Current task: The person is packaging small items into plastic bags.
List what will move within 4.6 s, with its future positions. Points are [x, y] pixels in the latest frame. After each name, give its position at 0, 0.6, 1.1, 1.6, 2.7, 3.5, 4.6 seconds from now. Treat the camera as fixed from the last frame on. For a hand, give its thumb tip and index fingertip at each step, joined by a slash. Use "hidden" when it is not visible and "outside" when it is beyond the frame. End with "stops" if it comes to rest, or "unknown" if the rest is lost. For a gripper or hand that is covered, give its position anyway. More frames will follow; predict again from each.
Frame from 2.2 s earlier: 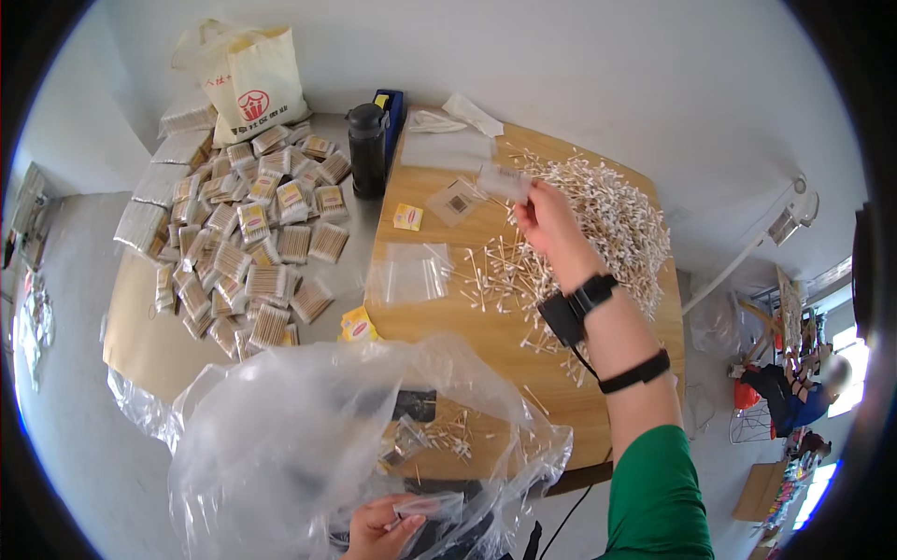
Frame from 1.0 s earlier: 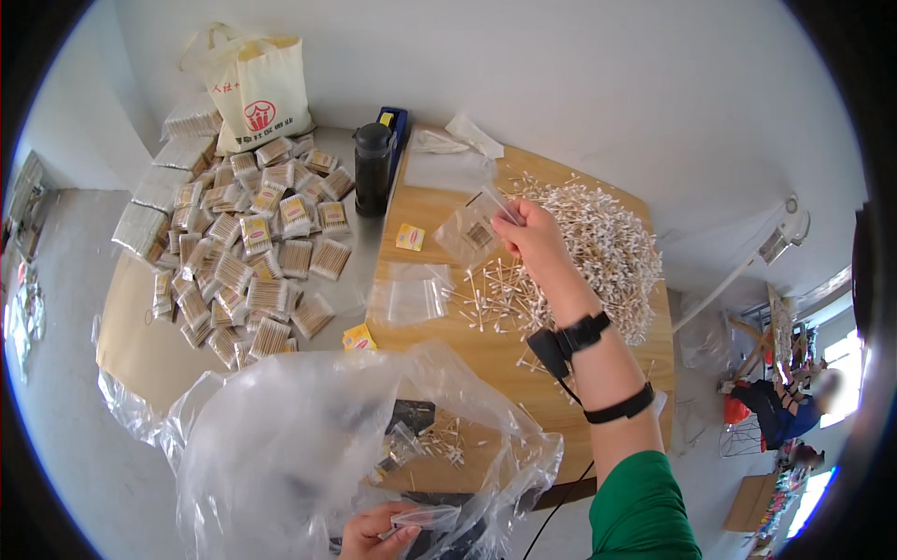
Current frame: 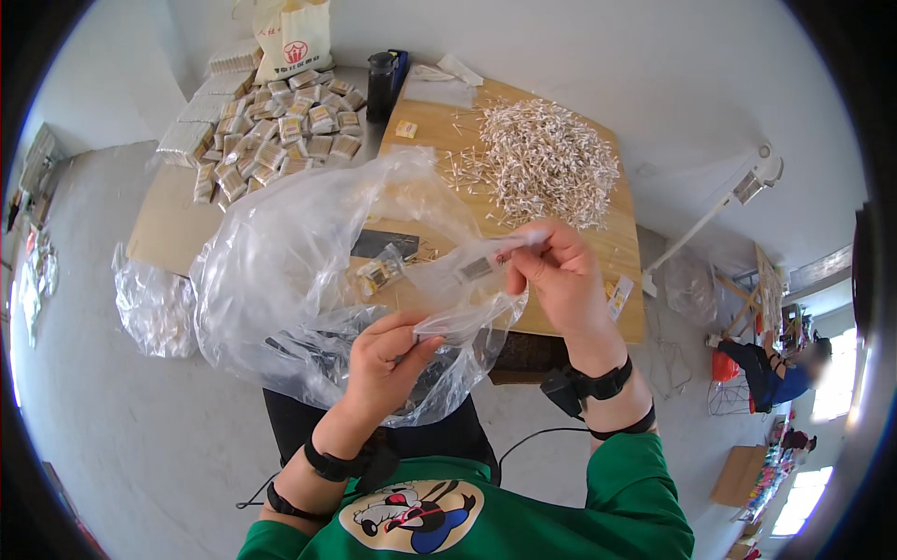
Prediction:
small clear zip bag: [484, 262] [539, 357] [447, 318] [446, 291] [463, 92] hidden hidden
small clear zip bag with barcode: [460, 274] [492, 351] [440, 331] [438, 303] hidden hidden hidden
small clear zip bag: [455, 325] [456, 401] [429, 347] [429, 323] [417, 328] [418, 347] [406, 385]
left hand: [439, 342]/[427, 347] [436, 415]/[449, 412] [435, 371]/[432, 369] [432, 340]/[430, 339] [408, 312]/[408, 312] [410, 344]/[411, 333] [403, 383]/[396, 381]
right hand: [513, 254]/[514, 257] [520, 330]/[542, 338] [484, 319]/[474, 311] [470, 278]/[467, 282] [446, 116]/[450, 118] [434, 344]/[436, 334] [437, 387]/[446, 382]

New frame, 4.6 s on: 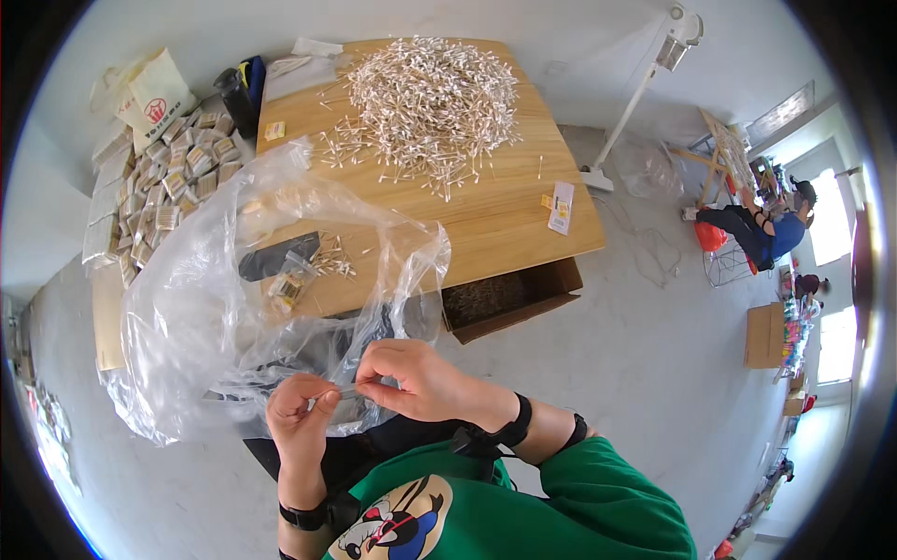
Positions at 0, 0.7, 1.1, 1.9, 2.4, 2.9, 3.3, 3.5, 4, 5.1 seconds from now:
small clear zip bag: [350, 391] [367, 378] [374, 367] [309, 82] [290, 101] stops
small zip bag with yellow label: [290, 283] [290, 283] [290, 283] [290, 283] [290, 283] [290, 283] [290, 283] [290, 283] [306, 275] [320, 310]
single cotton swab: hidden hidden hidden hidden hidden [397, 183] [369, 168] hidden hidden hidden
left hand: [338, 393]/[330, 394] [354, 391]/[347, 384] [355, 373]/[343, 369] [304, 334]/[310, 337] [306, 345]/[311, 349] [310, 344]/[314, 347] [313, 348]/[313, 346] [308, 320]/[300, 305] [311, 299]/[290, 254] [335, 330]/[300, 287]
right hand: [364, 389]/[370, 382] [392, 377]/[400, 371] [397, 356]/[403, 348] [323, 77]/[325, 80] [328, 76]/[330, 73] [397, 185]/[400, 180] [375, 170]/[377, 168] [417, 179]/[419, 183] [491, 300]/[492, 299] [349, 313]/[342, 307]

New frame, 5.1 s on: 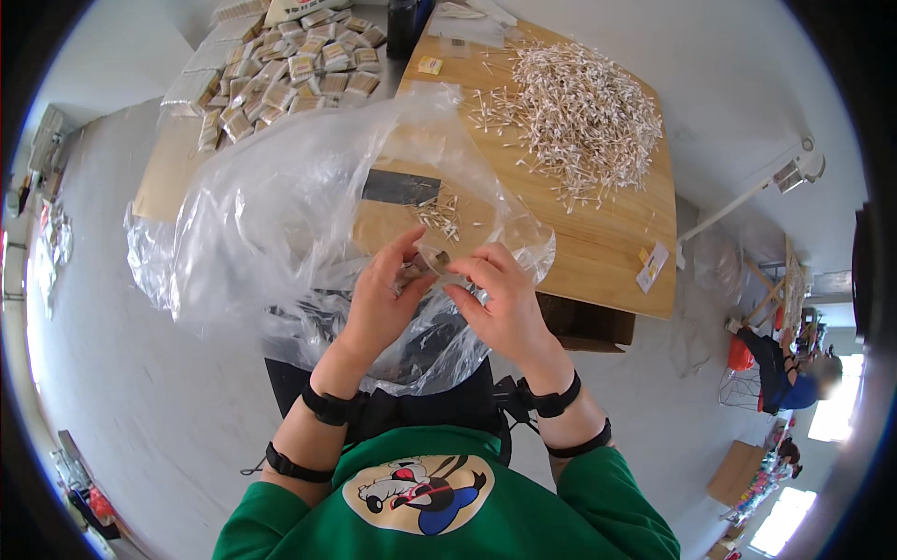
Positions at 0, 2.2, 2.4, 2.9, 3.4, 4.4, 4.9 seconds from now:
small zip bag with yellow label: [432, 262] [424, 316] [425, 317] [421, 313] [427, 312] [419, 284] [429, 244]
small bunch of cotton swabs: [443, 221] [443, 221] [443, 221] [435, 227] [435, 227] [438, 221] [469, 203]
left hand: [430, 286]/[419, 229] [444, 335]/[429, 296] [445, 336]/[429, 296] [442, 334]/[426, 292] [442, 330]/[430, 291] [439, 303]/[418, 262] [444, 261]/[421, 227]
right hand: [461, 278]/[459, 270] [482, 225]/[482, 220] [464, 229]/[466, 224] [423, 251]/[429, 249] [430, 253]/[437, 249] [449, 224]/[452, 218] [459, 200]/[462, 198]

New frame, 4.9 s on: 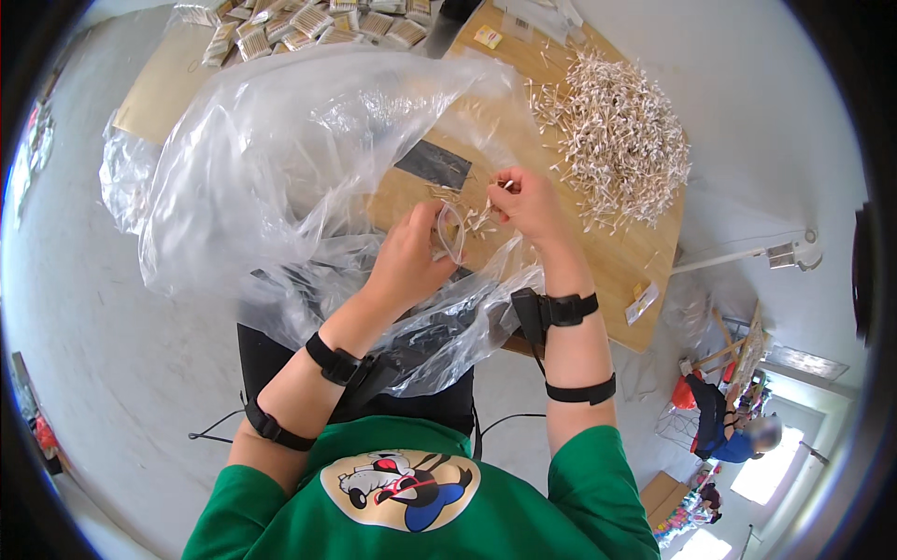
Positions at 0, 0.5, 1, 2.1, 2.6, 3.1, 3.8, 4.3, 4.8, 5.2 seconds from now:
small zip bag with yellow label: [450, 232] [468, 226] [465, 225] [471, 215] [469, 218] [429, 222] [379, 244] [384, 241] [401, 236] [448, 214]
small bunch of cotton swabs: [498, 196] [497, 203] [487, 212] [490, 213] [475, 213] hidden hidden hidden hidden hidden
small bunch of cotton swabs: hidden hidden hidden hidden hidden [468, 221] [445, 206] [443, 205] [453, 195] [497, 183]
left hand: [460, 254]/[445, 211] [475, 243]/[462, 203] [464, 244]/[458, 203] [477, 230]/[468, 190] [475, 232]/[468, 194] [447, 236]/[434, 202] [407, 261]/[383, 224] [410, 258]/[389, 224] [428, 253]/[400, 217] [463, 234]/[441, 195]
right hand: [486, 189]/[488, 187] [490, 192]/[491, 185] [476, 214]/[479, 204] [486, 215]/[486, 203] [490, 215]/[487, 204] [496, 230]/[497, 220] [462, 214]/[458, 206] [445, 211]/[447, 196] [454, 202]/[454, 194] [491, 182]/[490, 175]

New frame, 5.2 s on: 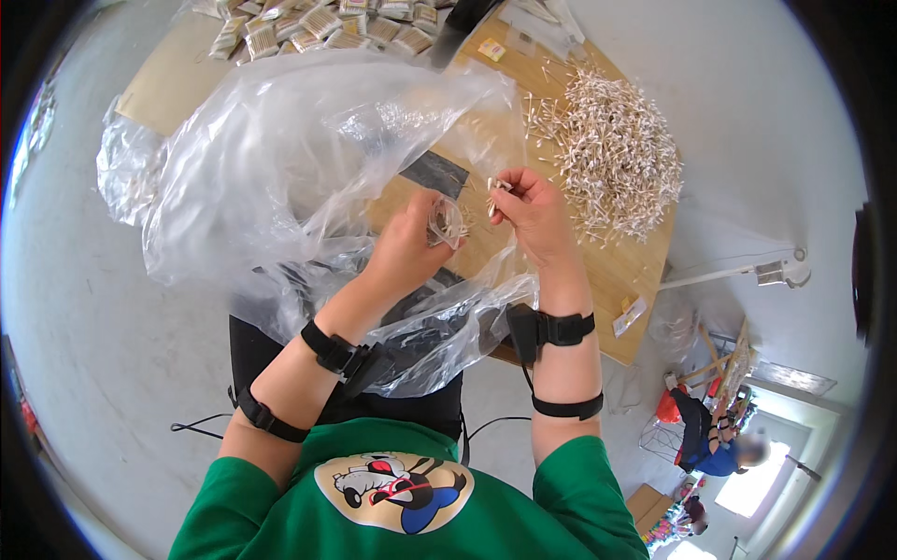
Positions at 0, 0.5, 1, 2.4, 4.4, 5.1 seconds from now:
small zip bag with yellow label: [446, 221] [463, 222] [466, 227] [415, 217] [341, 188] [357, 208]
small bunch of cotton swabs: [496, 193] [481, 217] [469, 223] hidden hidden hidden
left hand: [460, 241]/[440, 202] [463, 233]/[459, 199] [461, 238]/[462, 215] [432, 227]/[420, 206] [357, 191]/[349, 162] [366, 205]/[362, 184]
right hand: [490, 192]/[489, 185] [481, 220]/[483, 206] [464, 225]/[469, 214] [524, 258]/[542, 252] [437, 185]/[426, 181] [415, 224]/[398, 212]

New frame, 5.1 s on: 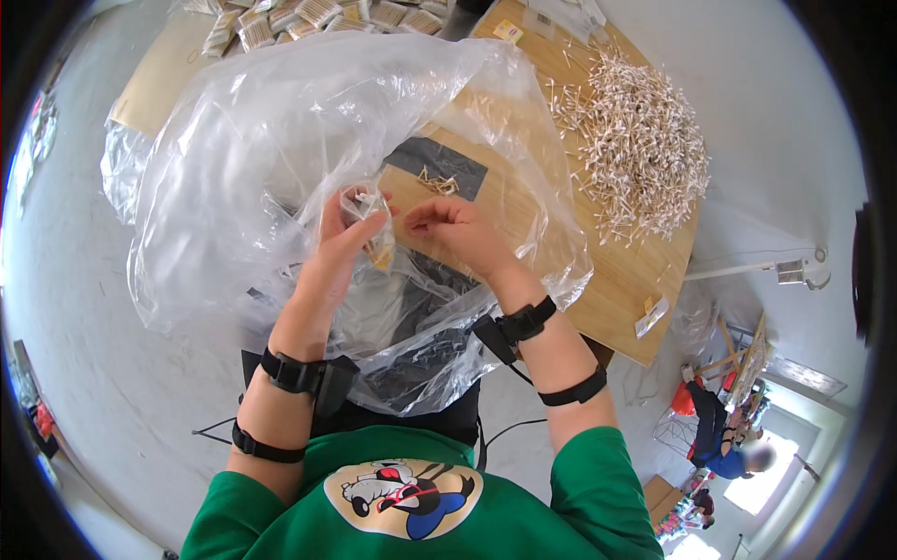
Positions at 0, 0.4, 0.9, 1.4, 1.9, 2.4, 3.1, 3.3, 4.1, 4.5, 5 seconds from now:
small zip bag with yellow label: [367, 214] [368, 215] [374, 214] [386, 211] [458, 204] [479, 201] [463, 210] [423, 209] [412, 202] stops
small bunch of broken swab pieces: [439, 182] [448, 182] [459, 182] [450, 176] [495, 168] [482, 184] hidden hidden hidden hidden hidden
left hand: [377, 212]/[373, 186] [382, 215]/[377, 189] [388, 214]/[384, 189] [404, 222]/[397, 196] [461, 227]/[454, 189] [487, 224]/[473, 185] [475, 226]/[459, 188] [447, 220]/[423, 181] [426, 210]/[410, 179] stops
right hand: [432, 226]/[413, 213] [430, 182]/[418, 160] [461, 196]/[476, 165] [445, 177]/[464, 178] [493, 164]/[498, 169] [485, 177]/[495, 179] [499, 180]/[492, 175] [446, 177]/[432, 153] [476, 187]/[460, 167] [440, 263]/[430, 221] [426, 218]/[428, 171]

